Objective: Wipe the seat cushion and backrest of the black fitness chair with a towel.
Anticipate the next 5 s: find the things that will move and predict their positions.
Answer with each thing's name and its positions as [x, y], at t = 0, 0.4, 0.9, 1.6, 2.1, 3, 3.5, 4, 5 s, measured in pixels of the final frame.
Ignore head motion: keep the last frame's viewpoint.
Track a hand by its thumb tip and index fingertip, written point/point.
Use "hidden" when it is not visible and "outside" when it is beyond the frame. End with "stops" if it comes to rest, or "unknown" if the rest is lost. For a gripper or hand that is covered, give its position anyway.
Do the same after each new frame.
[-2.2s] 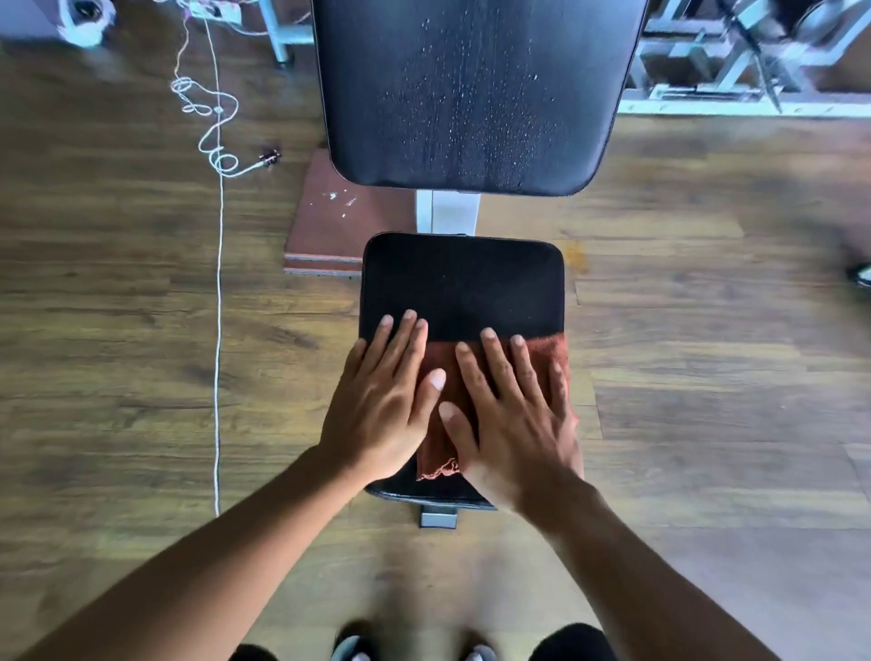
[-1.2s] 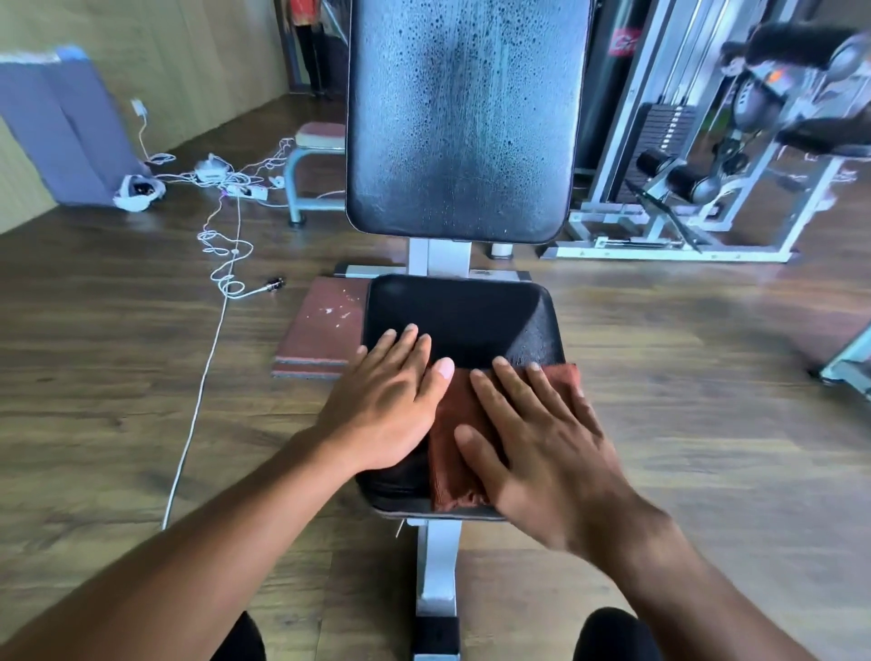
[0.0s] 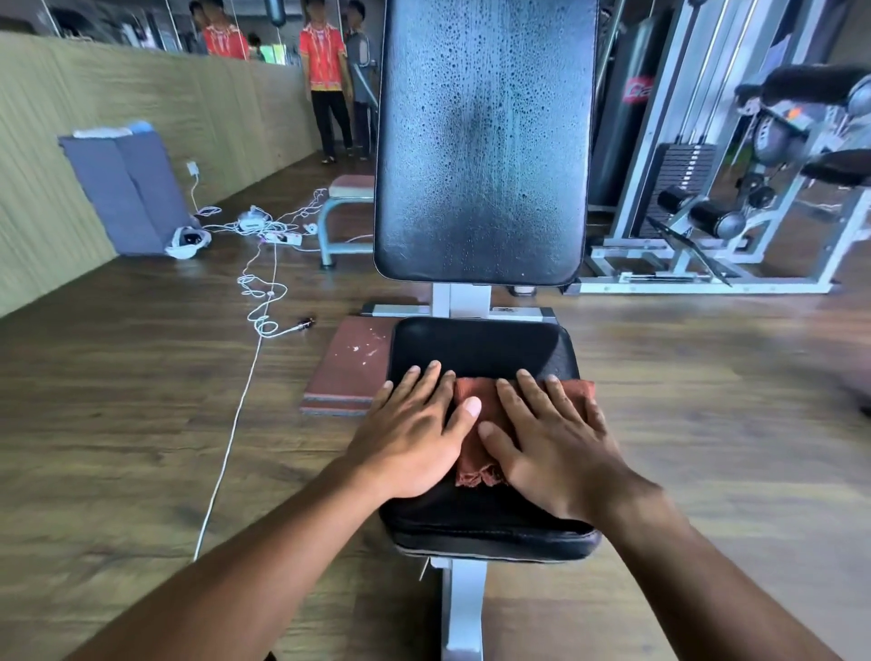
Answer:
reddish-brown towel: [525, 429] [529, 425] [532, 442] [531, 393] [526, 364] [525, 341] [502, 333] [463, 340] [527, 365]
right hand: [481, 420]/[499, 369] [484, 411]/[501, 365] [487, 434]/[504, 379] [489, 387]/[506, 347] [490, 361]/[509, 329] [492, 339]/[507, 312] [452, 325]/[459, 302] [405, 333]/[395, 314] [488, 363]/[488, 332]

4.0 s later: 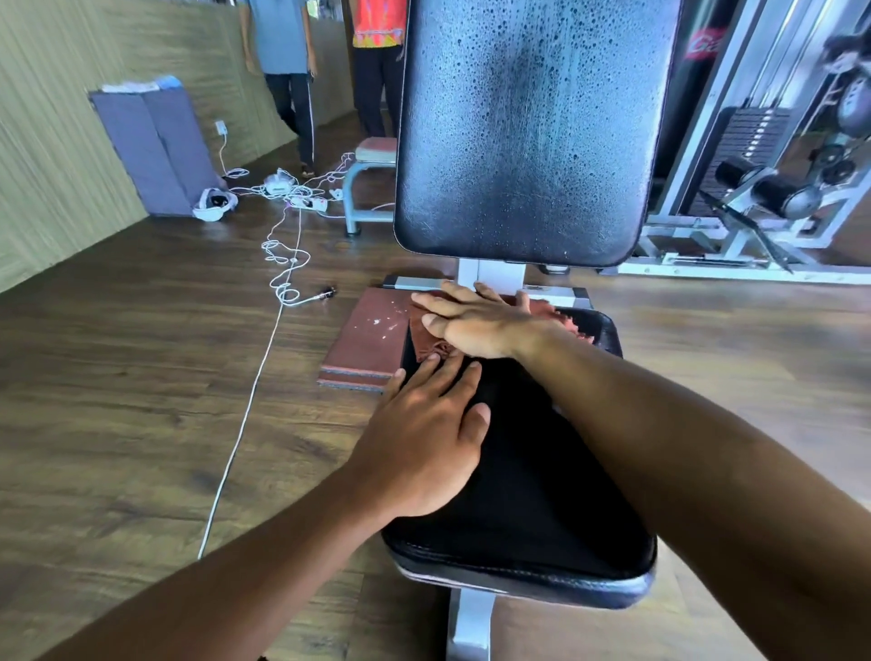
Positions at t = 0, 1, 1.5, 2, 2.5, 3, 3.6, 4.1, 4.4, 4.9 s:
reddish-brown towel: [490, 327] [564, 362] [558, 491] [553, 476] [524, 468] [520, 480] [473, 433] [472, 359] [481, 339] [481, 338]
left hand: [482, 402]/[479, 353] [480, 405]/[476, 354] [472, 406]/[479, 353] [463, 400]/[473, 354] [506, 365]/[485, 312] [582, 493]/[557, 406] [525, 436]/[505, 360] [520, 361]/[507, 315] [519, 341]/[506, 300] [527, 344]/[512, 302]
right hand: [423, 315]/[413, 292] [518, 357]/[520, 319] [499, 488]/[504, 399] [493, 457]/[505, 387] [568, 358]/[563, 318] [557, 385]/[552, 367] [550, 395]/[538, 363] [543, 387]/[546, 356] [545, 394]/[556, 348] [550, 394]/[559, 348]

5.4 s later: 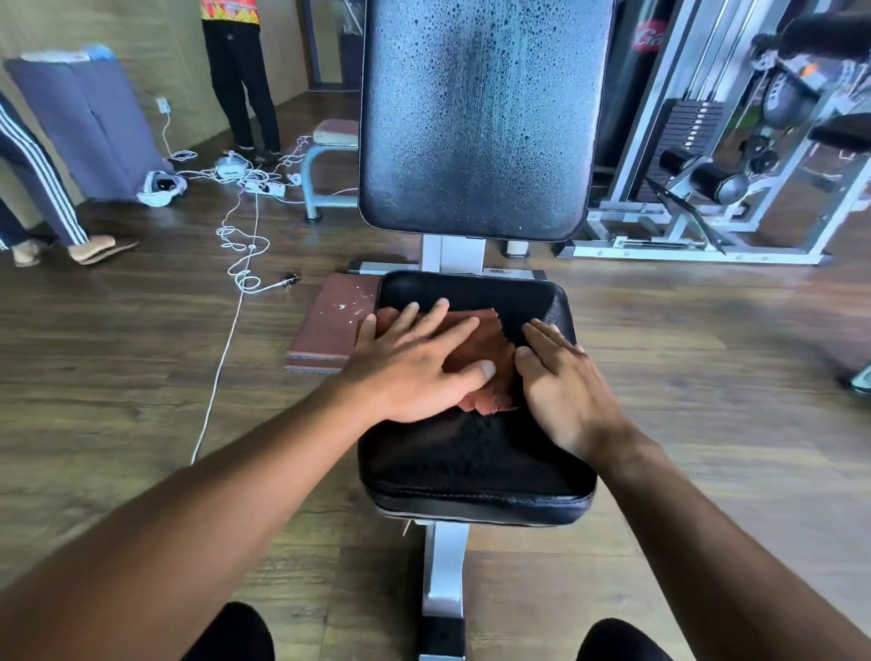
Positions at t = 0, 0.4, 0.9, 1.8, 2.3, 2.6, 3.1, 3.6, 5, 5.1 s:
reddish-brown towel: [444, 360] [483, 420] [502, 418] [520, 334] [511, 308] [466, 296] [479, 298] [515, 310] [489, 422] [484, 422]
left hand: [492, 366]/[479, 317] [565, 420]/[530, 352] [436, 346]/[428, 302] [448, 365]/[440, 319] [451, 364]/[442, 319] [449, 362]/[442, 319] [453, 361]/[441, 318] [446, 360]/[438, 317] [464, 346]/[452, 295] [493, 378]/[485, 322]
right hand: [521, 347]/[523, 326] [531, 323]/[520, 313] [439, 392]/[450, 338] [475, 331]/[488, 294] [460, 300]/[470, 270] [411, 288]/[410, 263] [429, 288]/[425, 264] [477, 309]/[480, 280] [482, 379]/[494, 327] [490, 391]/[494, 345]

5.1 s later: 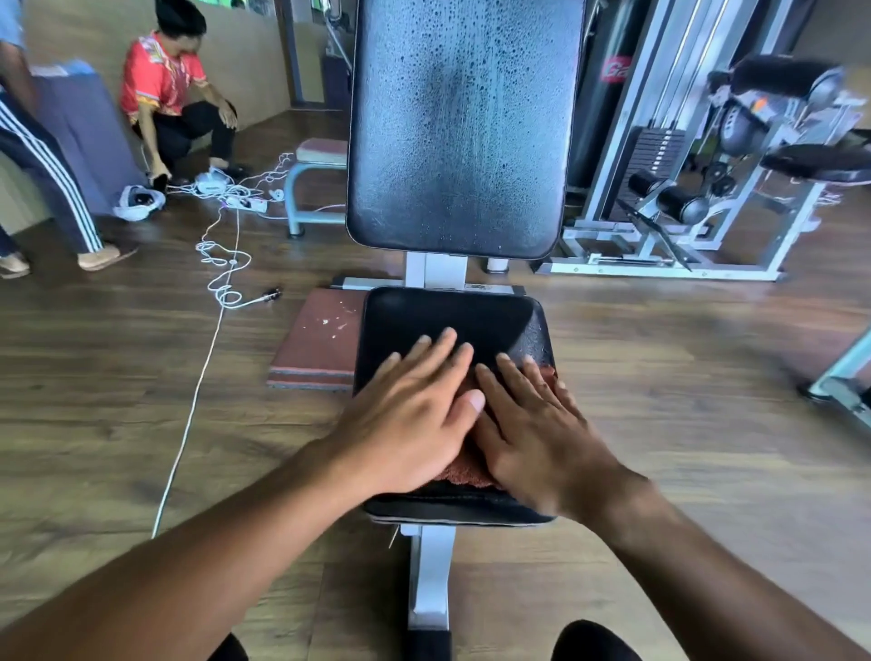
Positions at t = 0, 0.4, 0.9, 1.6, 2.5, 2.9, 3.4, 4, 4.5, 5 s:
reddish-brown towel: [470, 428] [445, 398] [427, 386] [471, 319] [450, 429] [463, 339] [477, 361] [475, 331] [479, 333] [502, 277]
left hand: [477, 386]/[469, 334] [451, 372]/[443, 334] [431, 363]/[419, 327] [477, 300]/[463, 281] [459, 407]/[445, 346] [472, 321]/[456, 296] [486, 344]/[468, 311] [425, 291]/[420, 267] [431, 299]/[425, 268] [452, 235]/[436, 196]
right hand: [475, 398]/[478, 356] [444, 375]/[448, 334] [424, 369]/[425, 328] [465, 310]/[476, 285] [460, 415]/[454, 354] [465, 328]/[469, 298] [477, 346]/[479, 312] [420, 327]/[435, 292] [440, 312]/[449, 303] [488, 242]/[472, 246]

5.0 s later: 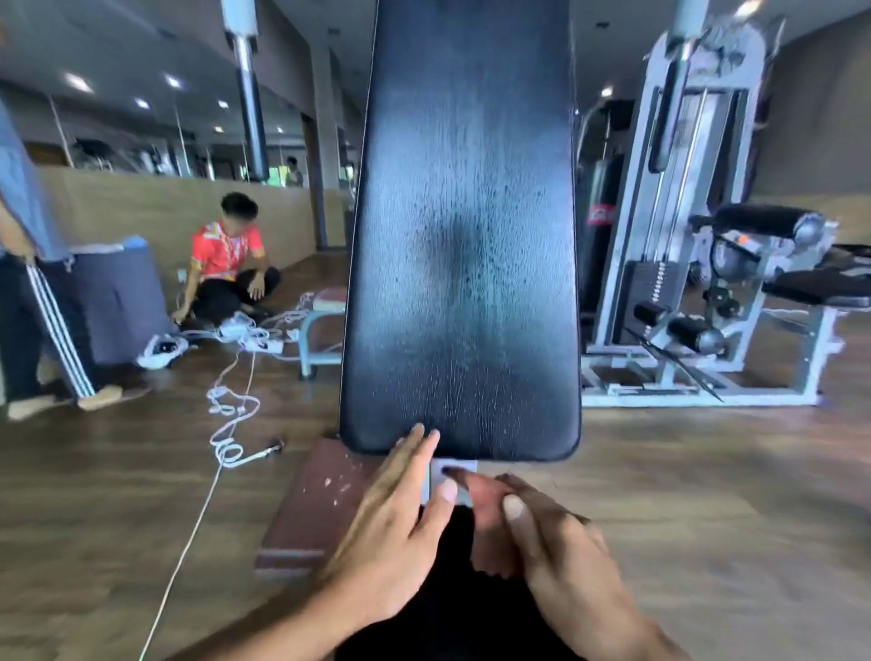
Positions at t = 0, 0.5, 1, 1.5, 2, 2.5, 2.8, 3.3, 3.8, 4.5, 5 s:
reddish-brown towel: [520, 529] [576, 26] [506, 139] [500, 66] [490, 27] [480, 14] [506, 68] [501, 137] [501, 218] [486, 140] [461, 193]
left hand: [453, 483]/[434, 419] [461, 126]/[442, 62] [423, 128]/[411, 60] [429, 142]/[412, 84] [429, 145]/[413, 93] [428, 148]/[411, 93] [428, 149]/[411, 88] [424, 151]/[410, 92] [420, 156]/[412, 90] [508, 112]/[492, 54] [493, 219]/[487, 151]
right hand: [499, 487]/[479, 477] [557, 12]/outside [464, 141]/[490, 69] [450, 55]/outside [429, 19]/outside [425, 8]/outside [470, 73]/[481, 10] [457, 141]/[472, 80] [452, 229]/[467, 172] [511, 76]/[496, 38] [520, 166]/[539, 111]

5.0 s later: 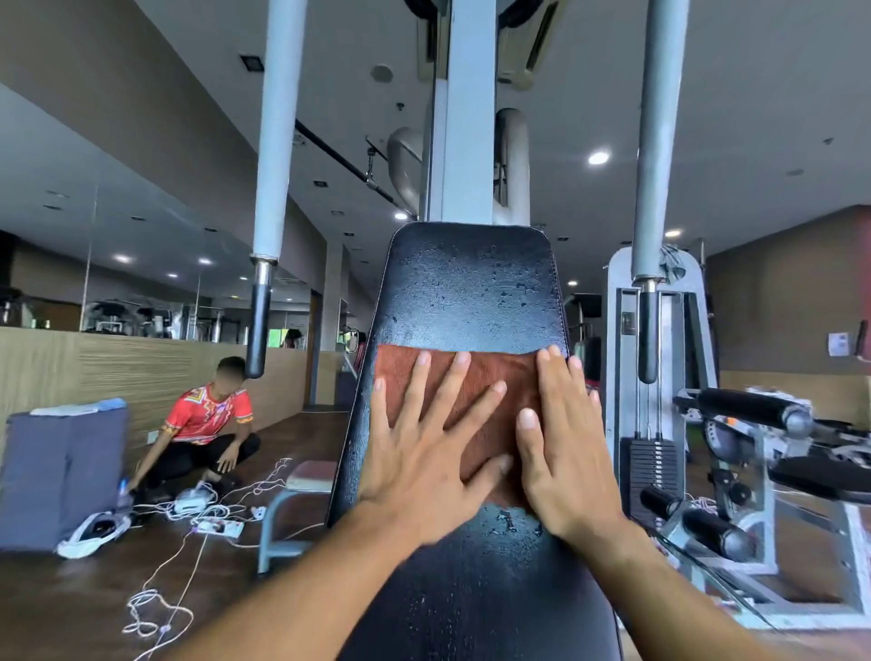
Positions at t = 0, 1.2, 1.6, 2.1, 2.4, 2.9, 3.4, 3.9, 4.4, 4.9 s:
reddish-brown towel: [463, 423] [431, 441] [465, 401] [481, 427] [477, 531] [426, 515] [411, 536] outside outside outside
left hand: [500, 454]/[489, 381] [478, 482]/[465, 404] [448, 424]/[458, 353] [467, 445]/[472, 377] [462, 562]/[469, 481] [401, 545]/[405, 469] [378, 567]/[379, 488] outside outside outside
right hand: [527, 408]/[541, 351] [515, 422]/[527, 368] [466, 401]/[479, 348] [486, 426]/[502, 370] [481, 534]/[494, 466] [424, 521]/[436, 451] [398, 548]/[409, 474] outside/[399, 657] outside outside

